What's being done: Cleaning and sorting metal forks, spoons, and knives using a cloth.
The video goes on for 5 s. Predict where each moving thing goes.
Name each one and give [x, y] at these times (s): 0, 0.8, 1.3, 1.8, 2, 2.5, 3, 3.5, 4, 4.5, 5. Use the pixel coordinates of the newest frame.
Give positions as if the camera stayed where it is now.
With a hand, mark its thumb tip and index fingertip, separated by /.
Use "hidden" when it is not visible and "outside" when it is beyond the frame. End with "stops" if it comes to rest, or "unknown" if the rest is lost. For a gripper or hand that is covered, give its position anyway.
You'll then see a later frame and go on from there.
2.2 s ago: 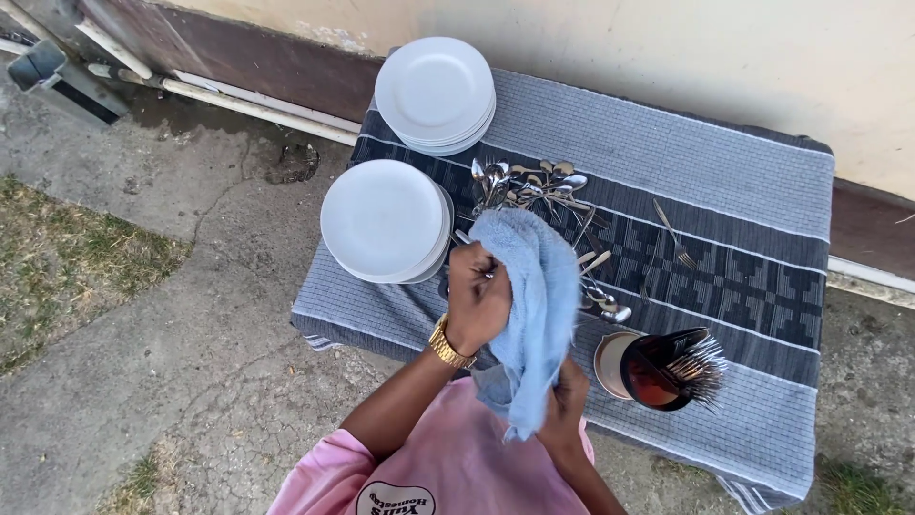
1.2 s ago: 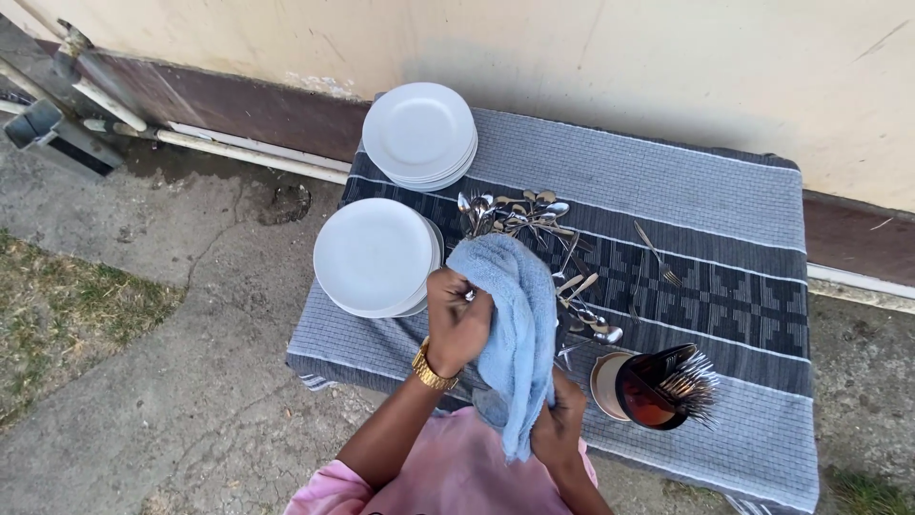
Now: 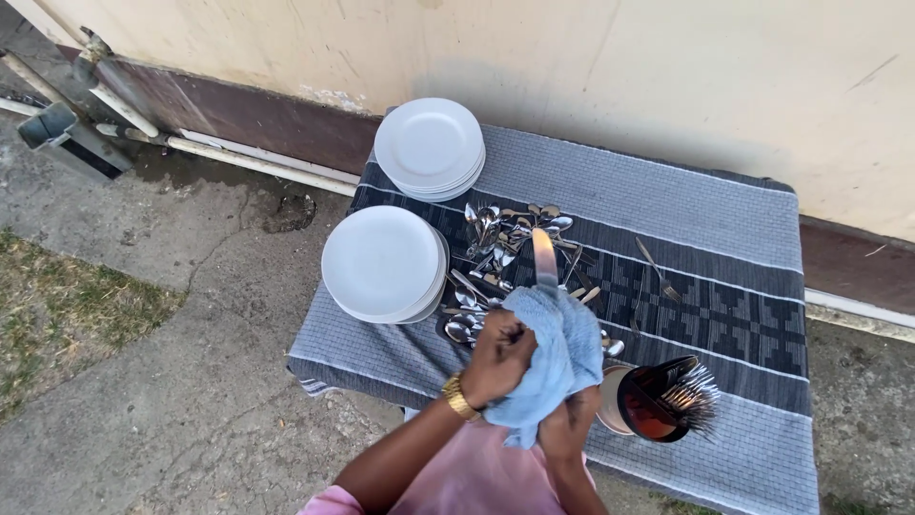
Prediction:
light blue cloth: [550, 355] [518, 364] [556, 414] [499, 411] [485, 390] [498, 387] [489, 373] [488, 377] [493, 379] stops
metal table knife: [546, 275] [546, 323] [623, 346] [786, 381] [730, 369] [678, 362] [674, 357] hidden hidden hidden hidden
left hand: [529, 330]/[522, 331] [507, 359]/[520, 363] [564, 387]/[578, 395] [471, 390]/[493, 395] [464, 372]/[475, 376] [485, 374]/[491, 382] [470, 358]/[480, 362] [473, 363]/[482, 370] [479, 367]/[487, 368] [482, 370]/[488, 375] [486, 370]/[492, 378]
right hand: [550, 383]/[541, 373] [567, 356]/[564, 336] [648, 334]/[634, 340] [882, 389]/[828, 385] [765, 363]/[751, 368] [694, 354]/[690, 352] [691, 346]/[693, 349] [679, 361]/[703, 342] [670, 363]/[672, 359] [665, 367]/[666, 361] [680, 360]/[682, 363]

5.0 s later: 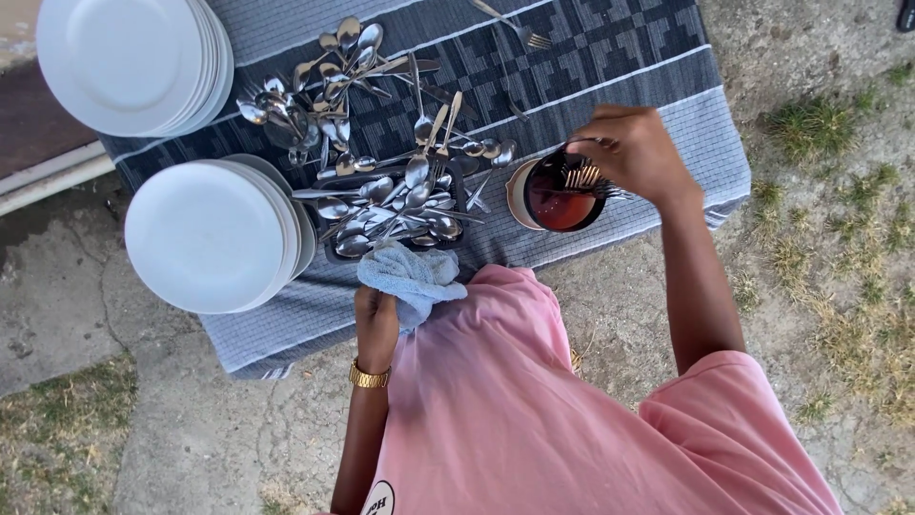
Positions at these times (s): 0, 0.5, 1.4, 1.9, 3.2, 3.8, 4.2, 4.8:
light blue cloth: [409, 278] [410, 275] [324, 312] [328, 306] [338, 282] [345, 279] [342, 282] [335, 284]
metal spoon: hidden hidden hidden [358, 226] [355, 180] [383, 216] [375, 225] [354, 222]
metal fork: [448, 133] [448, 133] [448, 133] [448, 133] [448, 133] [448, 133] [448, 133] [427, 131]
left hand: [393, 279]/[406, 279] [396, 278]/[404, 278] [266, 329]/[253, 310] [303, 326]/[307, 314] [336, 289]/[338, 279] [335, 284]/[340, 273] [315, 292]/[325, 282] [298, 306]/[310, 294]
right hand: [572, 143]/[575, 145] [573, 133]/[566, 138] [478, 208]/[471, 204] [392, 225]/[387, 218] [421, 165]/[428, 164] [438, 216]/[439, 213] [427, 213]/[429, 209] [441, 102]/[440, 102]

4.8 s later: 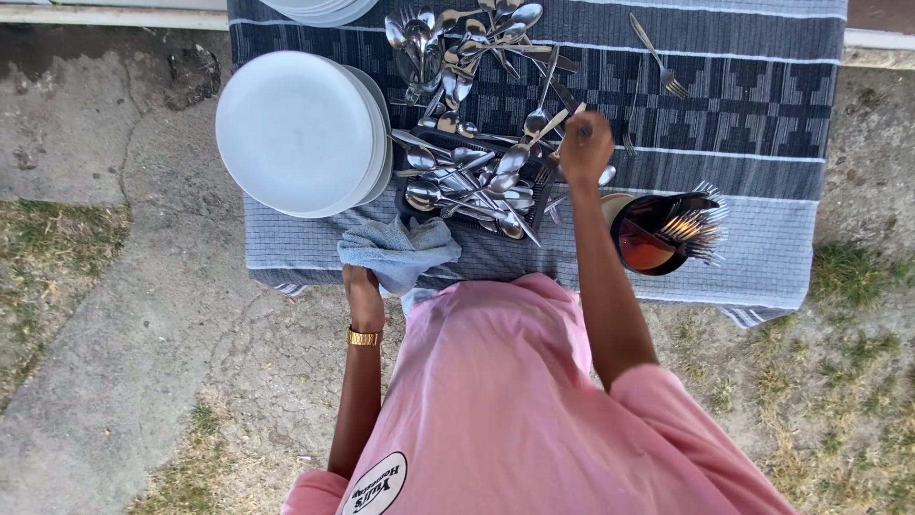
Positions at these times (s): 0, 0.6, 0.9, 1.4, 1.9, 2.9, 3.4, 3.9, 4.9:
light blue cloth: [399, 249] [399, 250] [393, 236] [462, 199] [447, 229] [504, 266] [491, 267] [481, 253] [461, 244]
metal table knife: [562, 93] [564, 83] [605, 67] hidden hidden [462, 206] [450, 217] [439, 200] [396, 201]
left hand: [357, 256]/[370, 248] [365, 252]/[380, 247] [369, 244]/[373, 230] [488, 226]/[495, 208] [408, 190]/[421, 164] [482, 242]/[485, 237] [466, 243]/[461, 219] [439, 221]/[435, 197] [409, 201]/[428, 187]
right hand: [572, 126]/[572, 126] [599, 114]/[603, 113] [618, 65]/[626, 70] [495, 214]/[495, 195] [479, 207]/[470, 192] [498, 309]/[538, 269] [511, 282]/[503, 286] [520, 276]/[511, 261] [503, 281]/[498, 264]

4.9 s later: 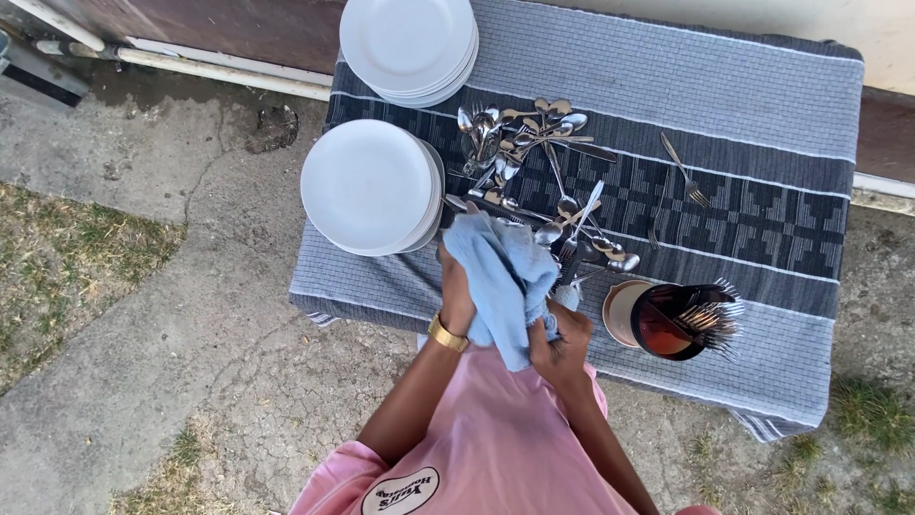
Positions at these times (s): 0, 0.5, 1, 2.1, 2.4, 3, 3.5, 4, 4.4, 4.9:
light blue cloth: [502, 282] [532, 292] [520, 276] [549, 319] [534, 341] [548, 339] [527, 332] [529, 337] [525, 338] [488, 322]
metal table knife: [470, 210] [543, 218] hidden [616, 270] [630, 271] [598, 266] [745, 278] [724, 297] hidden hidden
left hand: [464, 237]/[481, 230] [532, 275]/[531, 265] [511, 229]/[510, 231] [544, 318]/[563, 300] [533, 337]/[551, 333] [549, 317]/[555, 324] [509, 316]/[520, 316] [521, 321]/[526, 325] [513, 317]/[519, 321] [451, 306]/[458, 304]
right hand: [537, 316]/[534, 300] [560, 311]/[549, 320] [556, 312]/[541, 329] [638, 247]/[618, 253] [664, 231]/[642, 234] [619, 245]/[612, 253] [814, 262]/[800, 271] [751, 291]/[751, 292] [703, 300]/[702, 301] [689, 286]/[703, 282]

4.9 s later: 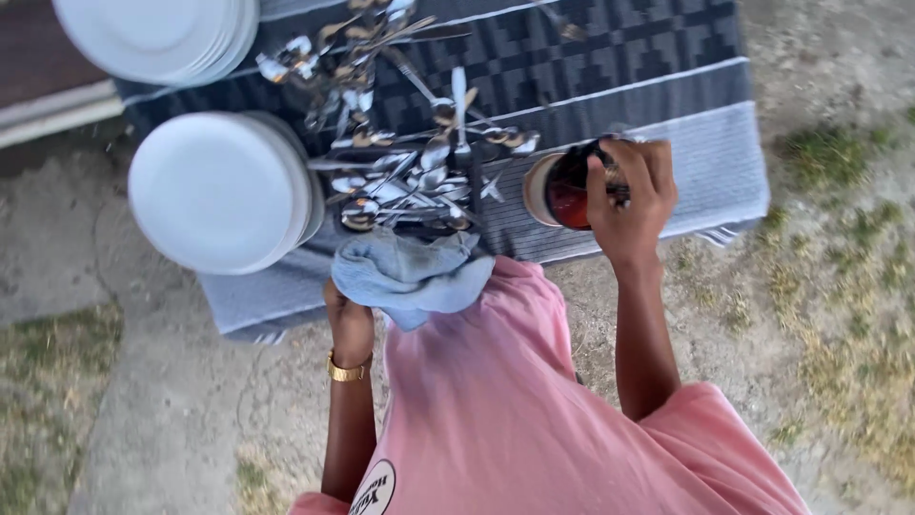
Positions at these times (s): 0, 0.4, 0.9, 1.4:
light blue cloth: [409, 275] [228, 308] [334, 266] [357, 263]
left hand: [362, 277]/[369, 271] [146, 340]/[159, 288] [297, 279]/[307, 257] [344, 269]/[354, 262]
right hand: [589, 158]/[601, 149] [493, 214]/[489, 207] [459, 169]/[465, 162] [463, 167]/[475, 160]

